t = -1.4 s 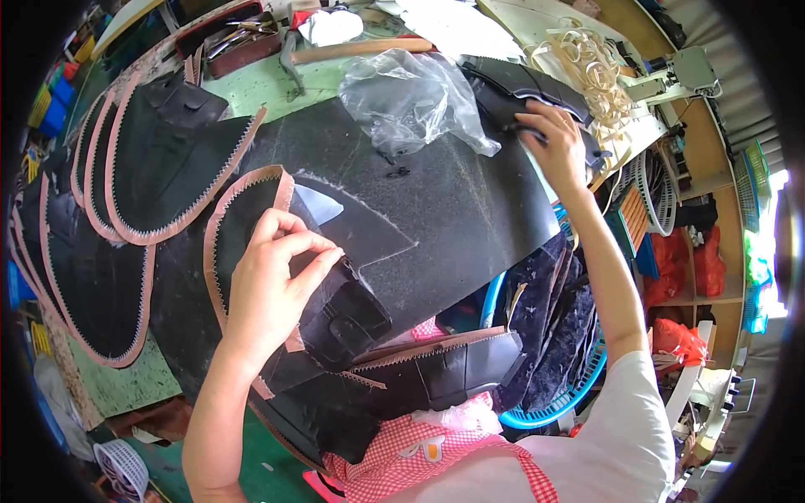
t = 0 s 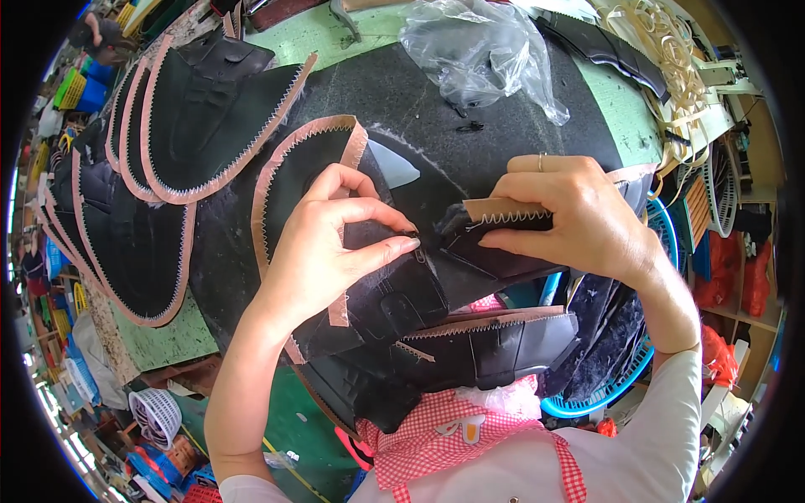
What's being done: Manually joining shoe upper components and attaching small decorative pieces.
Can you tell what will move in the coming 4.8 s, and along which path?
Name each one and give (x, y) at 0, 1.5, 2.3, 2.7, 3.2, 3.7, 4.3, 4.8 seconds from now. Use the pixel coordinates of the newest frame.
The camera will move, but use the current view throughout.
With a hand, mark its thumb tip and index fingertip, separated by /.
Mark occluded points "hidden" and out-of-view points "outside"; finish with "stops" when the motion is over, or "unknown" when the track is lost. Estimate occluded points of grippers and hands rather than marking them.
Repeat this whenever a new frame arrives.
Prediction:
black shoe vamp with pink trim: (346, 233) (354, 248) (351, 245) (349, 245) (362, 403) (384, 399) stops
black shoe side panel with pink trim: (547, 226) (548, 219) (507, 249) (511, 252) (512, 362) (506, 356) stops
black shoe vamp with pink trim: (211, 116) (211, 116) (211, 116) (211, 116) (211, 116) (272, 212) (331, 250) (313, 282)
left hand: (407, 250)/(402, 229) (410, 213)/(400, 204) (393, 200)/(379, 190) (375, 205)/(365, 197) (297, 242)/(295, 185) (232, 280)/(269, 279) (348, 243)/(350, 159) (362, 231)/(356, 170)
right hand: (495, 237)/(508, 208) (449, 256)/(438, 241) (498, 260)/(505, 210) (497, 258)/(513, 213) (468, 357)/(468, 325) (484, 141)/(482, 126) (396, 142)/(414, 102) (425, 228)/(397, 210)

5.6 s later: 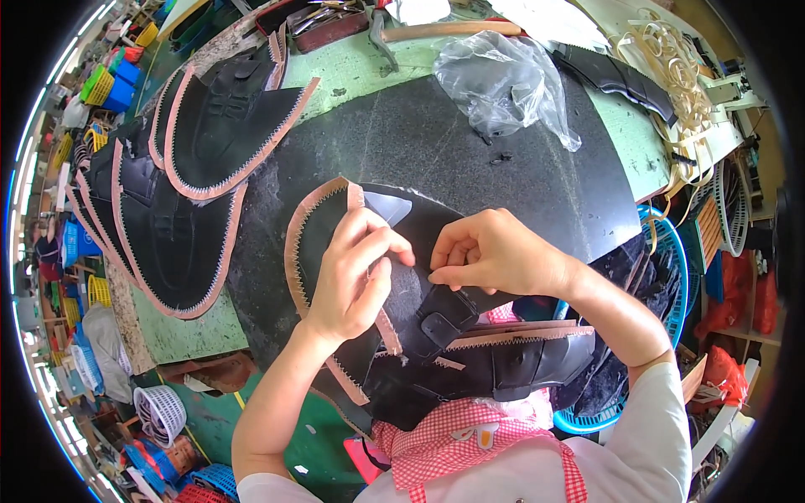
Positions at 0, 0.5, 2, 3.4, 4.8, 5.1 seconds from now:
black shoe vamp with pink trim: (384, 279) (379, 279) (390, 282) (372, 273) (363, 275) (365, 270)
black shoe side panel with pink trim: (616, 78) (616, 78) (614, 77) (556, 243) (533, 279) (535, 273)
left hand: (392, 263)/(402, 256) (420, 265)/(415, 254) (414, 251)/(420, 247) (413, 279)/(416, 264) (407, 288)/(413, 270) (410, 273)/(408, 258)
right hand: (440, 275)/(441, 268) (509, 169)/(505, 148) (620, 100)/(611, 75) (501, 272)/(510, 244) (469, 292)/(487, 268) (472, 286)/(488, 261)

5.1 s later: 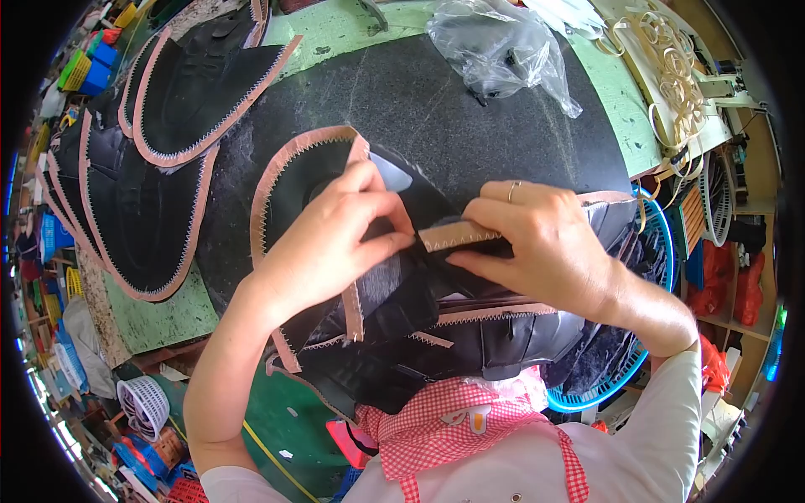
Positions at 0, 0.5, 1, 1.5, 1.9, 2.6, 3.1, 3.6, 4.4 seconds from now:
black shoe vamp with pink trim: (346, 239) (344, 228) (342, 227) (339, 227) (340, 226) (339, 223) (335, 234) (269, 371) hidden
black shoe side panel with pink trim: (535, 241) (524, 185) (527, 184) (529, 178) (530, 173) (499, 234) (503, 245) (468, 400) hidden
stack of joined black shoe uppers: (472, 304) (472, 304) (472, 304) (472, 304) (472, 304) (472, 304) (472, 304) (472, 304) (497, 368)
left hand: (393, 244)/(391, 228) (399, 195)/(388, 183) (399, 201)/(387, 193) (393, 193)/(382, 187) (388, 188)/(377, 184) (401, 202)/(380, 195) (383, 207)/(364, 202) (310, 412)/(302, 400) (367, 382)/(405, 306)
right hand: (463, 256)/(482, 229) (453, 195)/(459, 159) (455, 197)/(449, 155) (428, 222)/(413, 204) (415, 222)/(414, 202) (486, 259)/(485, 224) (495, 229)/(512, 191) (447, 383)/(442, 343) (401, 393)/(384, 341)

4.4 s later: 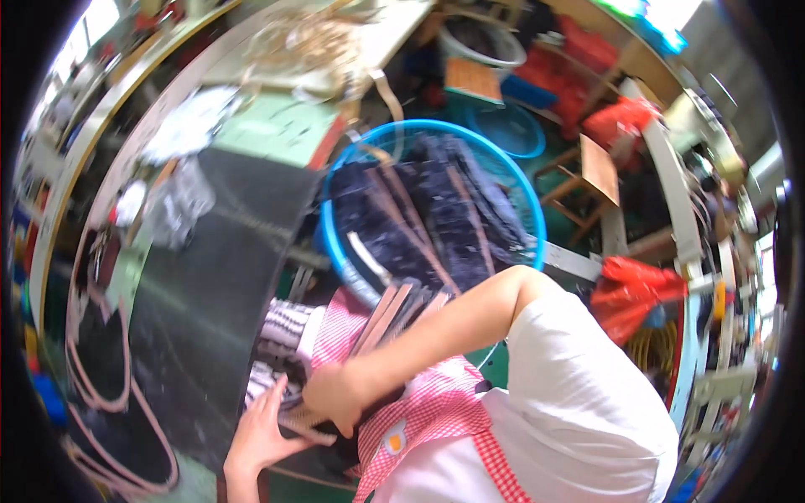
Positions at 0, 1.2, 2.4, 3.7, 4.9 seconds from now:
stack of joined black shoe uppers: (371, 358) (568, 367) hidden hidden hidden
stack of fur-lined black side panels: (421, 214) (421, 214) (421, 214) (419, 238) (425, 242)
short pale strip of tape: (367, 258) (367, 258) (367, 258) (347, 252) hidden
left hand: (316, 441)/(285, 378) (313, 242)/(327, 195) (273, 219)/(268, 182) (333, 254)/(334, 226) (388, 245)/(375, 251)
right hand: (353, 431)/(314, 409) (611, 351)/(602, 347) (595, 266)/(599, 253) (418, 238)/(421, 218) (427, 226)/(442, 200)

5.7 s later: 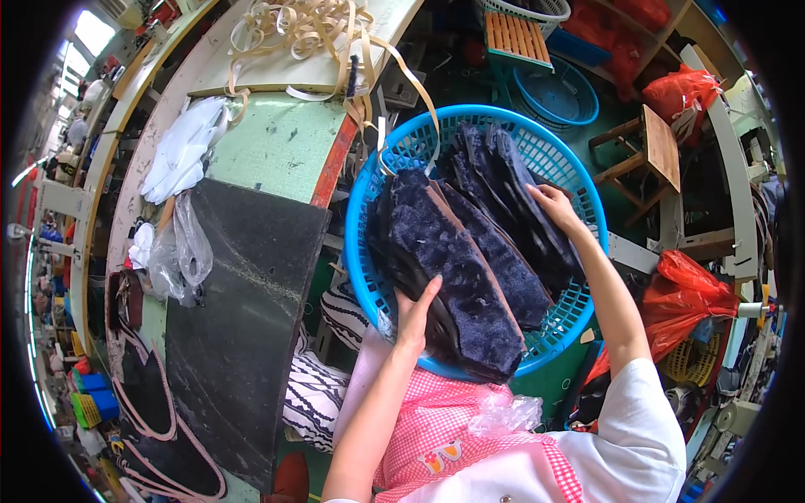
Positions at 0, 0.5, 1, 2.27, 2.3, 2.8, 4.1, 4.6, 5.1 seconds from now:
stack of fur-lined black side panels: (475, 251) (468, 261) (493, 173) (228, 132) (231, 129) (216, 160) stops
black shoe vamp with pink trim: (147, 387) (147, 387) (147, 387) (147, 387) (147, 387) (164, 375) (239, 427) (220, 428) (237, 422)
left hand: (439, 278)/(411, 263) (449, 290)/(427, 265) (445, 301)/(349, 169) (252, 240)/(254, 202) (235, 258)/(234, 226) (163, 392)/(133, 408) (239, 387)/(230, 378) (209, 421)/(225, 423) (252, 414)/(233, 398)
right hand: (528, 188)/(533, 193) (508, 237)/(511, 224) (546, 221)/(506, 217) (280, 157)/(252, 111) (282, 148)/(255, 103) (280, 158)/(235, 135) (240, 382)/(246, 372) (231, 388)/(228, 386) (257, 406)/(261, 404)

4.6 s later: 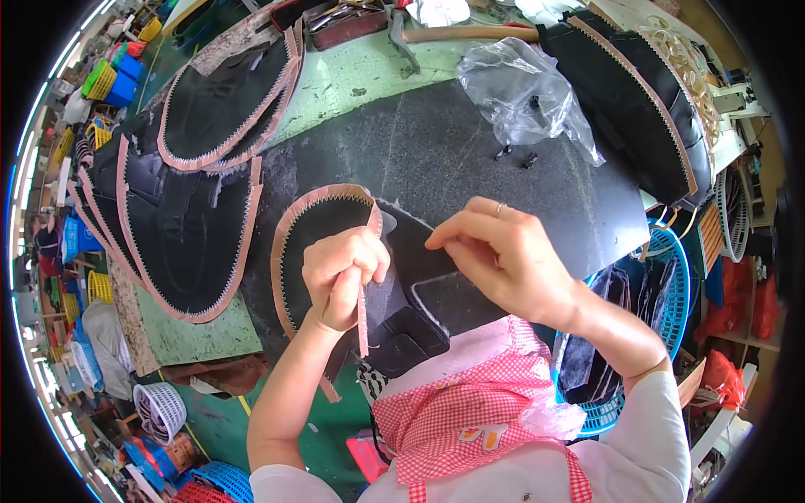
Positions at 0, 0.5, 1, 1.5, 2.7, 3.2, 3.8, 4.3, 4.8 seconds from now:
black shoe vamp with pink trim: (358, 279) (369, 283) (373, 271) (365, 272) (358, 271) (359, 272) (355, 275) (354, 277) (367, 273)
small black decorative piece: (502, 153) (502, 153) (505, 149) (449, 272) (434, 271) (428, 270) stops
left hand: (366, 261)/(366, 276) (412, 295)/(411, 256) (419, 289)/(419, 263) (417, 275)/(415, 266) (434, 282)/(423, 265) (432, 281)/(420, 265) (431, 281)/(411, 257) (427, 282)/(412, 247) (421, 277)/(421, 264)
right hand: (452, 256)/(440, 247) (431, 293)/(429, 292) (510, 155)/(511, 141) (453, 251)/(449, 253) (442, 244)/(452, 243) (450, 266)/(442, 257) (444, 264)/(437, 247) (446, 271)/(443, 256) (587, 133)/(591, 103)

